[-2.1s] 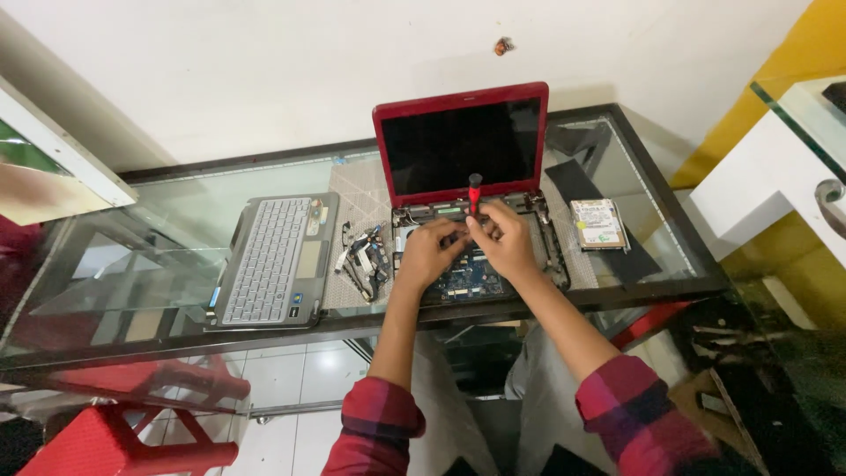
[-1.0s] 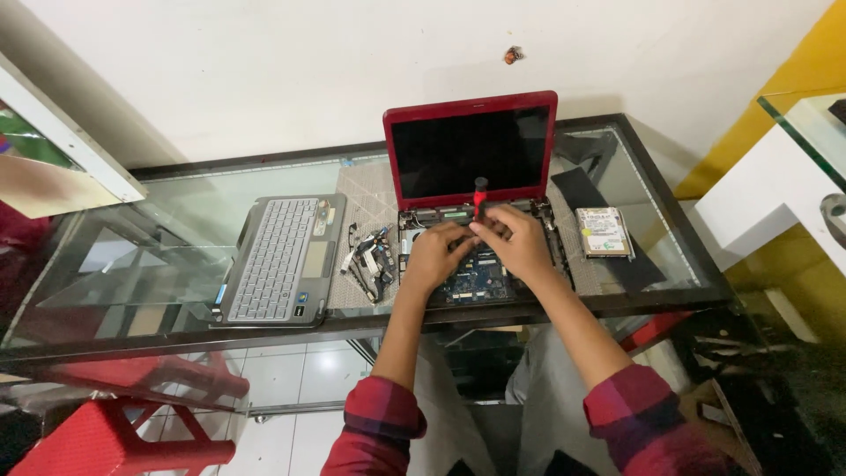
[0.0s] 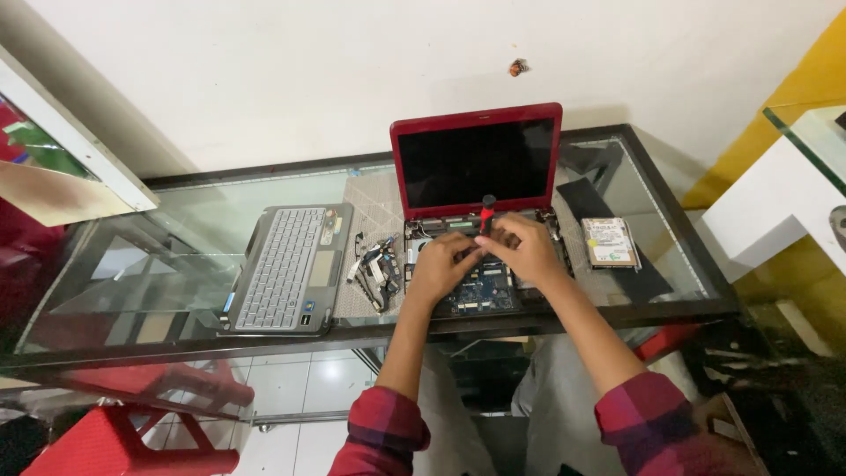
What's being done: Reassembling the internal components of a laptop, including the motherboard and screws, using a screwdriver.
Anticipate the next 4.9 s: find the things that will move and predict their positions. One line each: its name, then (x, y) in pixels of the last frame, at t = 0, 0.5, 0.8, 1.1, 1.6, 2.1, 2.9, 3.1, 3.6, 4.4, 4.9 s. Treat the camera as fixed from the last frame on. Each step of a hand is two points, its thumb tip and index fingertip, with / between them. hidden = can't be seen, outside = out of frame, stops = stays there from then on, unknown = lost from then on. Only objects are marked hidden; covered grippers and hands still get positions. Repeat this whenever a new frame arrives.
red and black screwdriver: (485, 223) (481, 220) (471, 225) (475, 224) (472, 234) (478, 227) (470, 226) (471, 226) (481, 222) stops

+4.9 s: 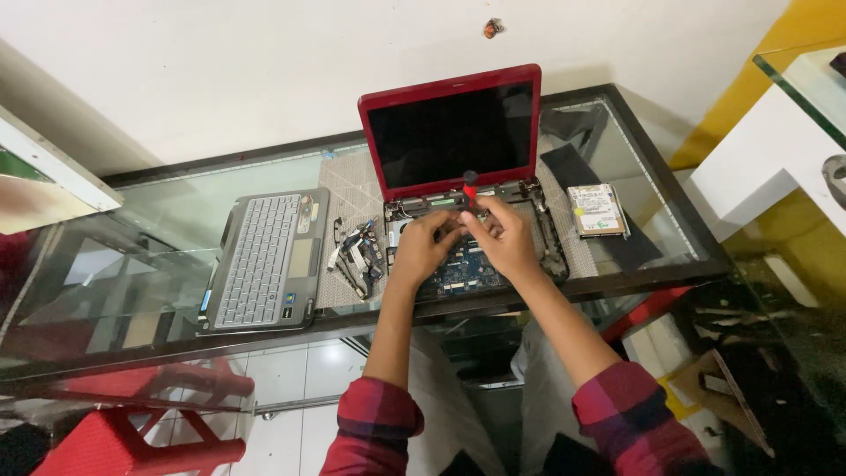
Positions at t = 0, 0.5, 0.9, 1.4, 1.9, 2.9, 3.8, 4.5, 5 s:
red and black screwdriver: (471, 200) (470, 198) (471, 203) (469, 205) (465, 199) (498, 191) (503, 193) (489, 211) (488, 213)
left hand: (467, 232)/(465, 222) (465, 230)/(465, 221) (464, 234)/(468, 223) (465, 233)/(468, 226) (469, 233)/(467, 218) (464, 230)/(462, 224) (446, 214)/(440, 208) (438, 206)/(443, 201) (434, 205)/(439, 201)
right hand: (464, 214)/(468, 203) (464, 211)/(470, 200) (469, 212)/(463, 193) (460, 216)/(469, 209) (469, 212)/(467, 204) (488, 202)/(487, 200) (486, 205)/(520, 183) (468, 210)/(483, 204) (467, 214)/(480, 206)

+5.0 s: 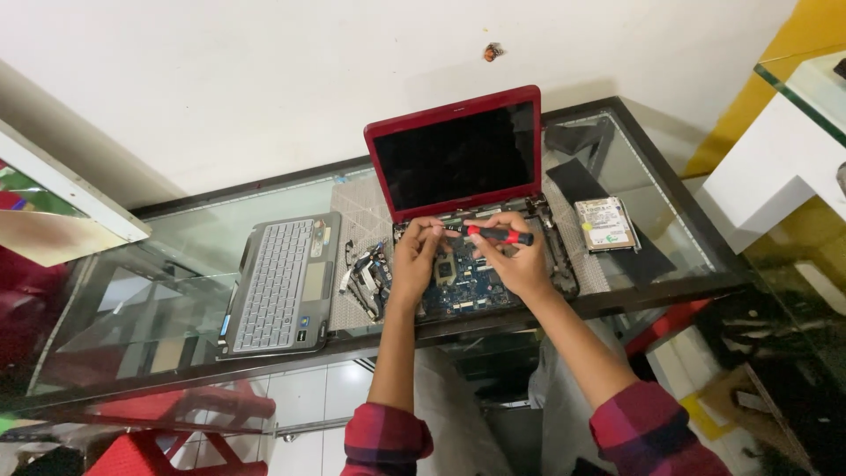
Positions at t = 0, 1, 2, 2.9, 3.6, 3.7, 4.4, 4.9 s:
right hand: (471, 236)/(483, 228) (469, 238)/(483, 228) (470, 241)/(481, 232) (465, 244)/(467, 233) (467, 239)/(471, 227) (468, 239)/(471, 226) stops

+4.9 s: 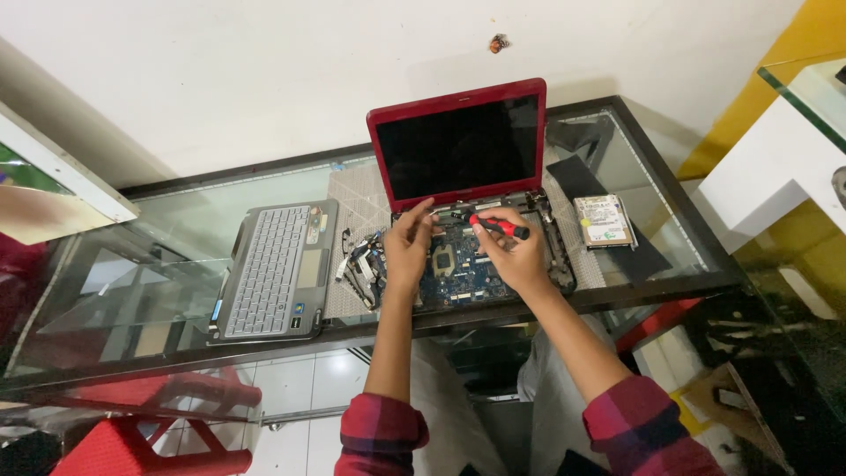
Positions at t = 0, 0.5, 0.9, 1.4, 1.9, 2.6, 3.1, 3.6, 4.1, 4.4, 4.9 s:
red and black screwdriver: (490, 225) (486, 229) (480, 235) (478, 236) (480, 235) (474, 241) (473, 246) (473, 252) (492, 243) (490, 241) (487, 238)
left hand: (426, 220)/(432, 203) (428, 215)/(431, 213) (431, 218)/(435, 215) (429, 216)/(435, 212) (425, 216)/(432, 211) (424, 215)/(433, 210) (428, 217)/(439, 215) (442, 225)/(445, 215) (442, 225)/(452, 225) (436, 223)/(447, 225) (432, 221)/(441, 223)
right hand: (473, 226)/(476, 214) (469, 231)/(470, 219) (465, 237)/(467, 227) (463, 236)/(463, 229) (467, 237)/(468, 231) (464, 241)/(462, 236) (462, 246)/(460, 240) (458, 250)/(457, 237) (474, 239)/(478, 235) stops

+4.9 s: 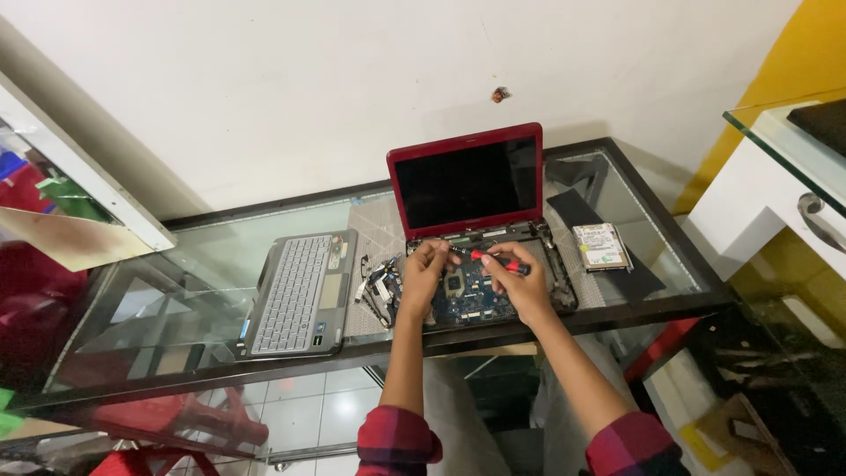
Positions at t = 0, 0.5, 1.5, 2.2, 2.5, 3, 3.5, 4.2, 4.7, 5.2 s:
red and black screwdriver: (494, 259) (508, 256) (511, 243) (501, 246) (492, 246) (485, 246) (472, 240) (519, 221) (537, 238) (535, 241)
left hand: (445, 244)/(453, 247) (460, 252)/(465, 253) (467, 255)/(471, 254) (462, 251)/(468, 253) (463, 251)/(469, 256) (477, 272)/(479, 262) (476, 267)/(477, 261) (455, 255)/(461, 251) (464, 258)/(464, 258) (524, 316)/(520, 285)
right hand: (483, 260)/(488, 255) (503, 246)/(501, 249) (509, 245)/(505, 238) (499, 249)/(495, 237) (487, 252)/(485, 239) (472, 254)/(479, 246) (469, 256)/(477, 244) (506, 235)/(506, 228) (526, 251)/(529, 244) (528, 253)/(533, 246)

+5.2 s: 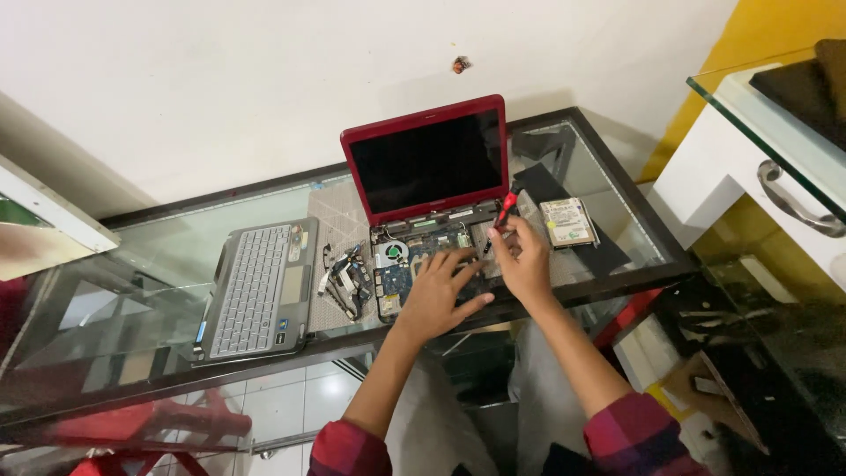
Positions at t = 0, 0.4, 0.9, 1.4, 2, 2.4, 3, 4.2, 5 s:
left hand: (490, 297)/(486, 265) (492, 296)/(478, 272) (489, 294)/(467, 275) (489, 301)/(463, 269) (487, 300)/(463, 268) (488, 300)/(462, 269) (488, 302)/(463, 270) (490, 295)/(476, 290) (406, 318)/(389, 292)

